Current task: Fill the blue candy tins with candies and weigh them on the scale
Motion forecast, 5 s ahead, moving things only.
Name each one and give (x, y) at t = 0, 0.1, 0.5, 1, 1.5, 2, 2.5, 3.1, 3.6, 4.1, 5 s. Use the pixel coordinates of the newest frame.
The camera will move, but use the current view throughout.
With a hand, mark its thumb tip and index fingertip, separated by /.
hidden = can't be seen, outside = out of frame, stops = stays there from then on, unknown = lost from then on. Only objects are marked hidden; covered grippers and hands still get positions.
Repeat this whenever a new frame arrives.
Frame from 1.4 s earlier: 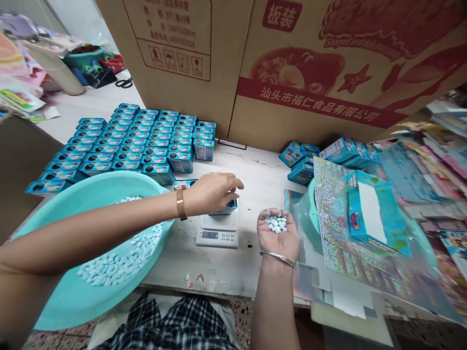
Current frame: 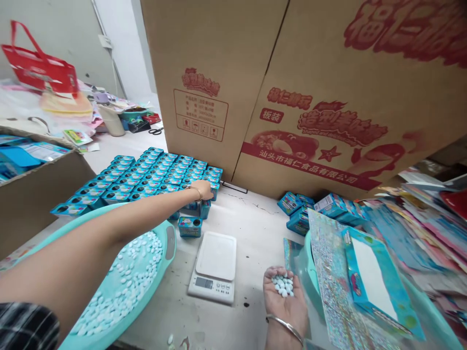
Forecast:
blue candy tin: (190, 227) (190, 227) (190, 227) (190, 227) (190, 227) (191, 228) (224, 250) (220, 244) (220, 244) (224, 243) (224, 242)
handful of pale blue candies: (283, 286) (283, 287) (277, 285) (286, 300) (285, 310) (279, 310) (274, 288) (275, 258) (256, 243) (246, 240) (243, 238)
left hand: (216, 195)/(207, 192) (214, 192)/(206, 189) (209, 207)/(210, 204) (203, 193)/(203, 184) (191, 199)/(186, 196) (192, 232)/(189, 224) (221, 254)/(220, 245) (208, 253)/(214, 209) (221, 261)/(232, 228) (227, 257)/(236, 241) (228, 253)/(236, 240)
right hand: (290, 275)/(293, 277) (291, 276)/(295, 279) (284, 273)/(286, 275) (292, 289)/(295, 291) (292, 297)/(295, 301) (287, 295)/(288, 299) (283, 274)/(283, 281) (281, 244)/(279, 249) (265, 226)/(261, 234) (257, 224)/(252, 231) (254, 225)/(247, 234)

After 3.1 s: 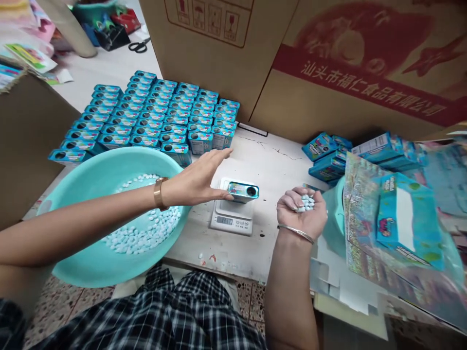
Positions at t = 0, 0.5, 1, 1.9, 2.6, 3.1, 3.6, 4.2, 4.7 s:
blue candy tin: (242, 192) (242, 192) (246, 190) (247, 189) (245, 190) (243, 191) (247, 191) (249, 192) (224, 168)
handful of pale blue candies: (306, 203) (286, 190) (276, 186) (273, 185) (299, 189) (312, 204) (312, 208) (313, 216) (311, 224)
left hand: (233, 200)/(236, 152) (243, 206)/(257, 173) (249, 202)/(260, 187) (251, 199)/(259, 186) (246, 199)/(254, 179) (241, 184)/(247, 176) (241, 182)/(246, 184) (258, 198)/(267, 178) (227, 152)/(218, 158)
right hand: (315, 190)/(313, 195) (301, 171)/(295, 180) (294, 168)/(285, 177) (289, 170)/(280, 181) (306, 175)/(300, 185) (322, 191)/(314, 200) (322, 196)/(314, 204) (322, 204)/(314, 213) (318, 213)/(314, 221)

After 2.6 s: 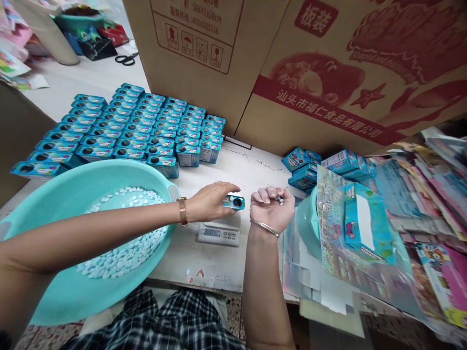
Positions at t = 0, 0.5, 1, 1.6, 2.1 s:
blue candy tin: (232, 202) (230, 203) (234, 203) (236, 204) (212, 180)
handful of pale blue candies: (279, 200) (292, 213) (292, 217) (293, 224) (292, 232)
left hand: (234, 211)/(240, 191) (229, 197)/(234, 189) (228, 194)/(233, 196) (245, 209)/(252, 190) (215, 165)/(206, 171)
right hand: (285, 188)/(280, 197) (299, 201)/(293, 210) (299, 205)/(293, 214) (300, 213)/(294, 221) (297, 222)/(294, 229)

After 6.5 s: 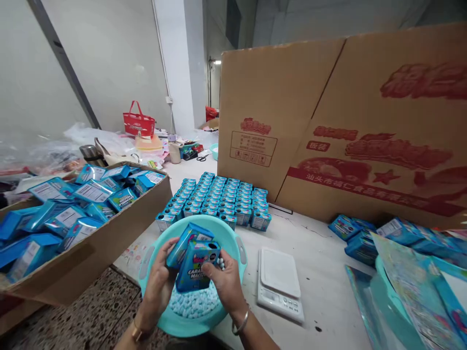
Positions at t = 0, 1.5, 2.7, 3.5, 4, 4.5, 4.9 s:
blue candy tin: (197, 267) (191, 263) (161, 260) (171, 249) (154, 255) (189, 272) (188, 268)
blue candy tin: (187, 244) (199, 230) (169, 232) (168, 223) (154, 235) (190, 255) (190, 251)
left hand: (172, 262)/(176, 237) (199, 269)/(173, 231) (171, 260)/(157, 232) (187, 245)/(159, 225) (165, 252)/(153, 241) (190, 277)/(187, 246) (192, 274)/(187, 245)
right hand: (202, 265)/(203, 253) (200, 234)/(202, 230) (192, 253)/(190, 247) (175, 275)/(171, 284) (201, 252)/(196, 257) (219, 231)/(215, 233) (208, 229)/(205, 231)

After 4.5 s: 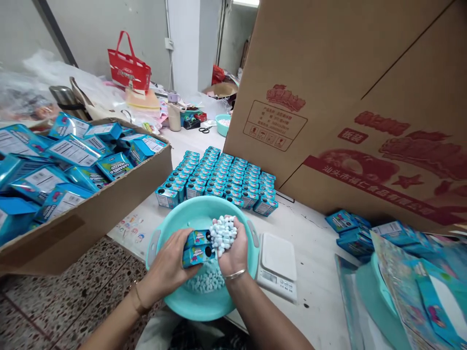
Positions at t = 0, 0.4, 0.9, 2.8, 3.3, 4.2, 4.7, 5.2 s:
blue candy tin: (197, 256) (197, 252) (194, 253) (184, 234) (199, 248) (204, 250) (191, 249) (183, 236)
blue candy tin: (198, 238) (199, 234) (197, 235) (181, 213) (200, 232) (207, 233) (195, 233) (187, 221)
left hand: (198, 260)/(196, 229) (200, 258)/(196, 229) (197, 260)/(194, 230) (198, 238)/(176, 213) (202, 254)/(193, 226) (207, 256)/(203, 226) (196, 257)/(193, 225) (191, 244)/(182, 216)
right hand: (234, 217)/(228, 219) (226, 216)/(220, 218) (218, 220)/(213, 223) unknown

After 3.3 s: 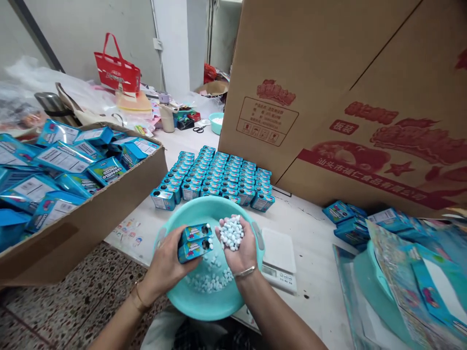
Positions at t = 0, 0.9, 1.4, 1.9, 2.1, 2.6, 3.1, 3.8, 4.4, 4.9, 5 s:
blue candy tin: (196, 249) (200, 250) (188, 250) (179, 238) (179, 238) (192, 242) (177, 227) (204, 249) (198, 253) (210, 252) (211, 251)
blue candy tin: (196, 232) (203, 233) (191, 234) (182, 222) (182, 222) (191, 218) (175, 210) (207, 231) (205, 235) (216, 236) (214, 235)
left hand: (198, 255)/(188, 227) (204, 255)/(198, 226) (193, 258)/(188, 226) (187, 245)/(177, 218) (187, 245)/(176, 217) (203, 243)/(179, 214) (187, 230)/(170, 209) (212, 256)/(203, 224) (206, 263)/(197, 225) (216, 263)/(209, 228) (213, 260)/(207, 228)
right hand: (237, 218)/(234, 219) (227, 215)/(222, 215) (230, 212)/(218, 212) (192, 292)/(195, 288) (212, 249)/(209, 245) (188, 282)/(191, 280) (191, 245)/(190, 251) (240, 213)/(236, 214) (247, 218)/(246, 218) (248, 220)/(241, 218) (244, 223)/(234, 220)

